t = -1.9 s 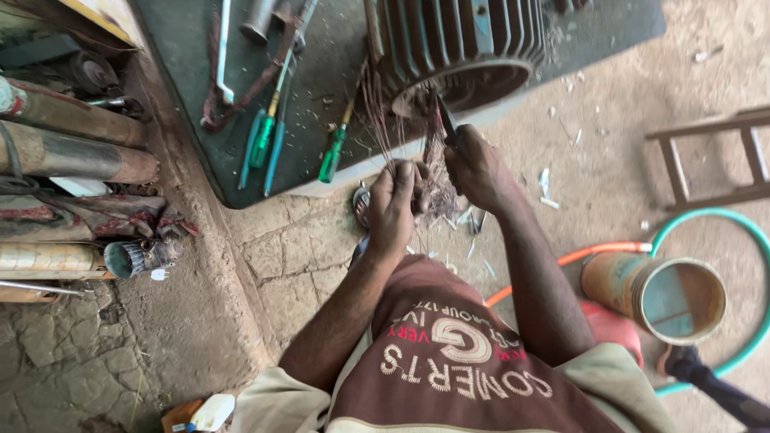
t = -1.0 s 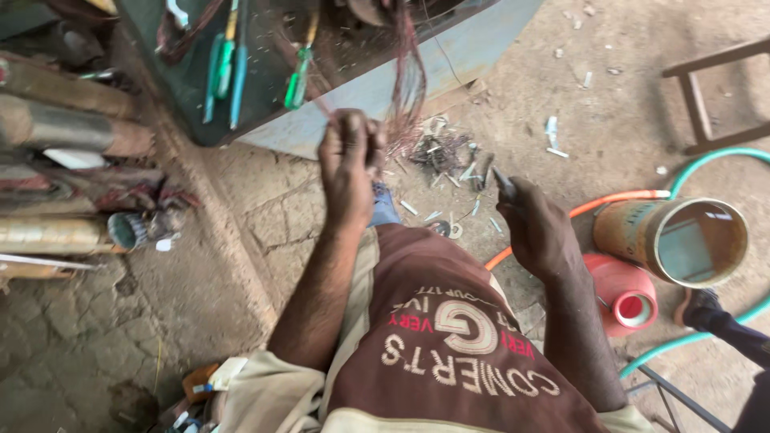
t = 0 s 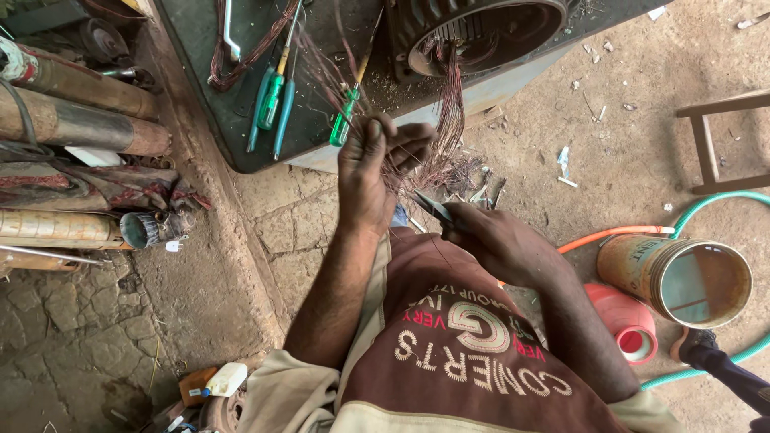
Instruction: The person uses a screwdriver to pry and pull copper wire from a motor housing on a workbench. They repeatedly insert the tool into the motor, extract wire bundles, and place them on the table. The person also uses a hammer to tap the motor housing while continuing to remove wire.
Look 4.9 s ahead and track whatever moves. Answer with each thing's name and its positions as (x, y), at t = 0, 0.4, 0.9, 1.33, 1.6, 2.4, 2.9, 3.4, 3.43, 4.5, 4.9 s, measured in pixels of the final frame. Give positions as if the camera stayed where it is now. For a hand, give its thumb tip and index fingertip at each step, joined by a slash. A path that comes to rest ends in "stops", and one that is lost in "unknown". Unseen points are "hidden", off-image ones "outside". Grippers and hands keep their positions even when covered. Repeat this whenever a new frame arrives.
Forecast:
teal-handled needle-nose pliers: (440, 213) (460, 203) (525, 207) (487, 81) (475, 76) (507, 178) (475, 211) (491, 95) (487, 90) (507, 137) (473, 209)
bunch of loose copper wire strands: (361, 135) (351, 123) (326, 124) (369, 103) (367, 104) (386, 112) (431, 137) (361, 125) (362, 122) (366, 120) (414, 130)
left hand: (377, 125)/(396, 131) (362, 116)/(383, 123) (328, 113)/(349, 120) (376, 107)/(394, 117) (373, 108)/(390, 118) (400, 111)/(423, 117) (439, 148)/(464, 156) (367, 125)/(386, 138) (368, 123)/(388, 137) (374, 118)/(392, 131) (428, 131)/(446, 140)
right hand: (458, 239)/(449, 212) (471, 225)/(471, 216) (521, 221)/(520, 215) (493, 112)/(501, 106) (482, 101)/(478, 72) (504, 200)/(507, 187) (482, 235)/(483, 210) (496, 126)/(503, 124) (493, 119)/(501, 117) (505, 155)/(511, 152) (484, 225)/(484, 205)

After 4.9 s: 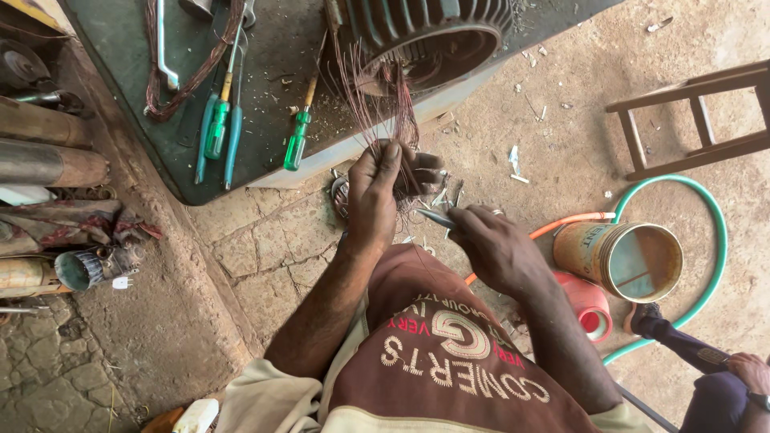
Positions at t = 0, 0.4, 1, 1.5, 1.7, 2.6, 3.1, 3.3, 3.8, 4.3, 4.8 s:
teal-handled needle-nose pliers: (443, 220) (431, 203) (427, 93) (433, 105) (478, 158) (458, 131) (434, 98) (438, 112) (434, 224) (442, 160) (436, 96)
bunch of loose copper wire strands: (378, 147) (344, 157) (320, 151) (326, 146) (334, 142) (317, 151) (319, 152) (319, 151) (370, 152) (293, 148) (321, 145)
left hand: (392, 147)/(410, 155) (347, 149)/(365, 152) (331, 145)/(351, 150) (336, 145)/(358, 150) (347, 139)/(365, 145) (327, 148)/(351, 156) (327, 145)/(354, 152) (329, 145)/(355, 151) (385, 156)/(405, 163) (312, 140)/(330, 147) (328, 138)/(349, 140)
right hand: (455, 235)/(453, 215) (447, 224)/(442, 207) (441, 123)/(441, 107) (442, 131)/(449, 129) (482, 184)/(482, 172) (464, 160)/(465, 155) (444, 121)/(441, 107) (447, 137)/(446, 129) (442, 238)/(438, 212) (448, 179)/(442, 166) (449, 123)/(454, 116)

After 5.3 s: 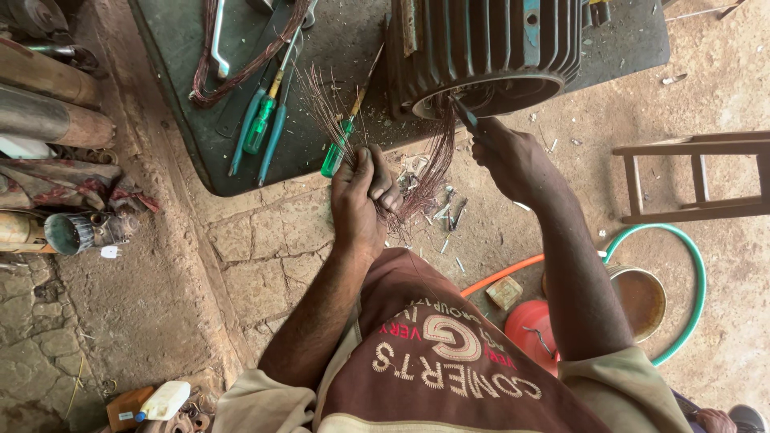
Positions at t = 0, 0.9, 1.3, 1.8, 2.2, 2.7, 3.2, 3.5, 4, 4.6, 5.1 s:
teal-handled needle-nose pliers: (468, 118) (499, 218) (468, 257) (445, 253) (481, 143) (469, 119) (469, 116) (477, 126) (458, 119) (495, 263) (452, 261)
bunch of loose copper wire strands: (354, 159) (379, 160) (412, 185) (396, 182) (359, 159) (365, 158) (369, 154) (355, 155) (344, 158) (394, 168) (399, 191)
left hand: (362, 152)/(383, 157) (392, 155)/(406, 171) (421, 188)/(451, 188) (404, 180)/(431, 184) (370, 162)/(389, 173) (371, 156)/(393, 169) (374, 154)/(394, 167) (367, 154)/(385, 165) (354, 149)/(371, 165) (409, 170)/(432, 179) (410, 194)/(437, 197)
right hand: (477, 148)/(478, 138) (498, 241)/(499, 227) (478, 278)/(476, 252) (461, 274)/(454, 247) (484, 174)/(489, 168) (478, 148)/(479, 124) (469, 140)/(474, 139) (475, 146)/(480, 143) (462, 143)/(470, 128) (491, 277)/(495, 261) (460, 281)/(460, 258)

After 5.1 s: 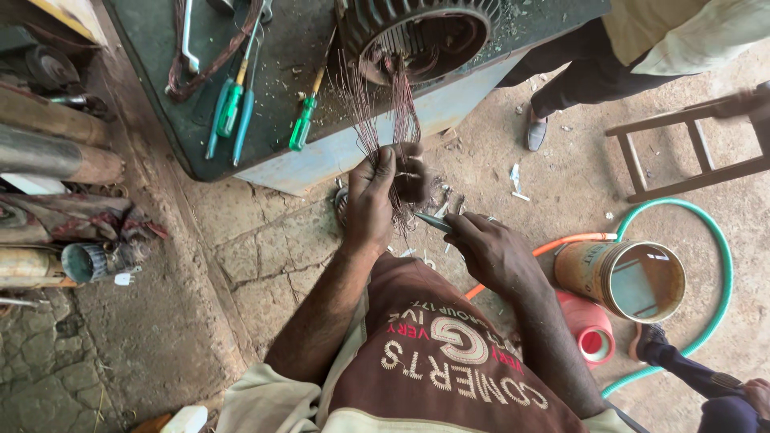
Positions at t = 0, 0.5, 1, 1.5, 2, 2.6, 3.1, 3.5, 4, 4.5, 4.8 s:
teal-handled needle-nose pliers: (439, 224) (678, 316) (478, 114) (445, 93) (447, 96) (451, 93) (449, 93) (450, 96) (481, 205) (442, 235) (421, 219)
bunch of loose copper wire strands: (377, 154) (338, 139) (322, 132) (315, 128) (317, 130) (311, 135) (314, 139) (313, 139) (338, 138) (389, 168) (360, 161)
left hand: (387, 154)/(415, 157) (349, 137)/(370, 156) (329, 136)/(352, 154) (321, 129)/(346, 145) (325, 130)/(349, 148) (318, 136)/(344, 152) (320, 138)/(345, 155) (320, 138)/(347, 155) (350, 136)/(368, 155) (399, 168)/(424, 171) (362, 152)/(386, 164)
right hand: (450, 243)/(447, 221) (548, 251)/(547, 224) (474, 138)/(475, 134) (448, 111)/(450, 112) (452, 118)/(458, 119) (454, 113)/(461, 117) (451, 110)/(454, 114) (446, 109)/(446, 110) (474, 221)/(477, 216) (451, 250)/(452, 229) (437, 243)/(436, 226)

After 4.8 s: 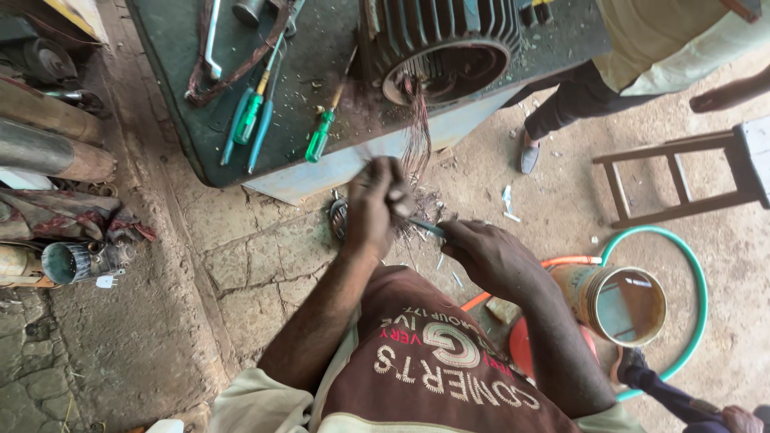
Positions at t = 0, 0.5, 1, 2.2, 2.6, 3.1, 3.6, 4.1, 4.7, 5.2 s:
teal-handled needle-nose pliers: (431, 227) (465, 111) (449, 96) (441, 215) hidden hidden hidden hidden hidden hidden
bunch of loose copper wire strands: (374, 166) (341, 134) (340, 137) (354, 141) (342, 135) (347, 127) (351, 129) (356, 136) (354, 139) (382, 132)
left hand: (377, 158)/(400, 171) (347, 134)/(369, 146) (344, 135)/(368, 149) (366, 140)/(391, 138) (349, 132)/(371, 147) (356, 126)/(379, 138) (359, 127)/(382, 139) (364, 131)/(386, 146) (363, 134)/(386, 147) (391, 128)/(410, 147)
right hand: (446, 252)/(444, 235) (469, 135)/(476, 135) (461, 118)/(457, 99) (454, 232)/(448, 221) (533, 104)/(531, 101) (535, 73)/(508, 93) (438, 90)/(443, 101) (445, 128)/(451, 145) (446, 103)/(435, 113) (499, 177)/(488, 186)

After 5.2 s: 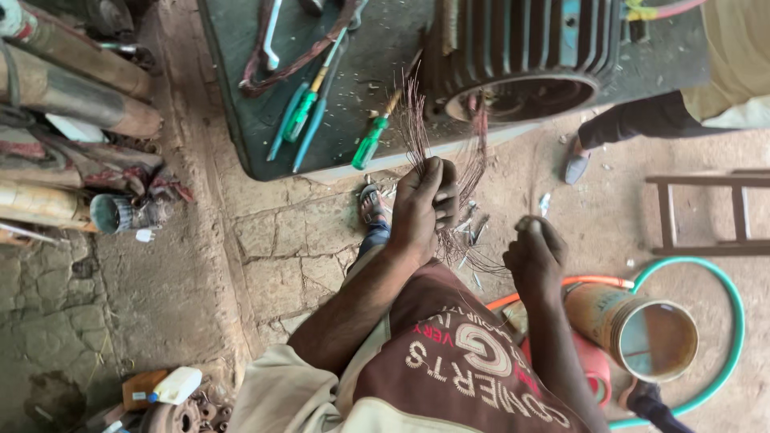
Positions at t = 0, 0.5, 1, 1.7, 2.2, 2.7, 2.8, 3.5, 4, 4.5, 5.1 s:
bunch of loose copper wire strands: (422, 164) (421, 177) (368, 175) (383, 150) (395, 150) (384, 156) (381, 157) (397, 143) (431, 106) (445, 185) (451, 162)
long hank of copper winding wire: (476, 156) (476, 156) (476, 156) (480, 196) (481, 193) (487, 189) (488, 182) (488, 193) (494, 181) (492, 158) (545, 223)
left hand: (433, 161)/(449, 183) (433, 184)/(460, 184) (373, 167)/(390, 180) (385, 153)/(404, 171) (392, 147)/(408, 166) (381, 144)/(399, 165) (383, 146)/(401, 167) (392, 129)/(411, 153) (457, 61)/(439, 98) (536, 52)/(484, 53) (493, 61)/(461, 75)
right hand: (533, 219)/(519, 226) (503, 217)/(507, 205) (469, 177)/(475, 159) (487, 127)/(479, 137) (487, 120)/(473, 134) (484, 111)/(472, 125) (485, 106)/(471, 126) (486, 108)/(475, 132) (494, 97)/(474, 123) (502, 90)/(473, 103) (539, 188)/(521, 210)

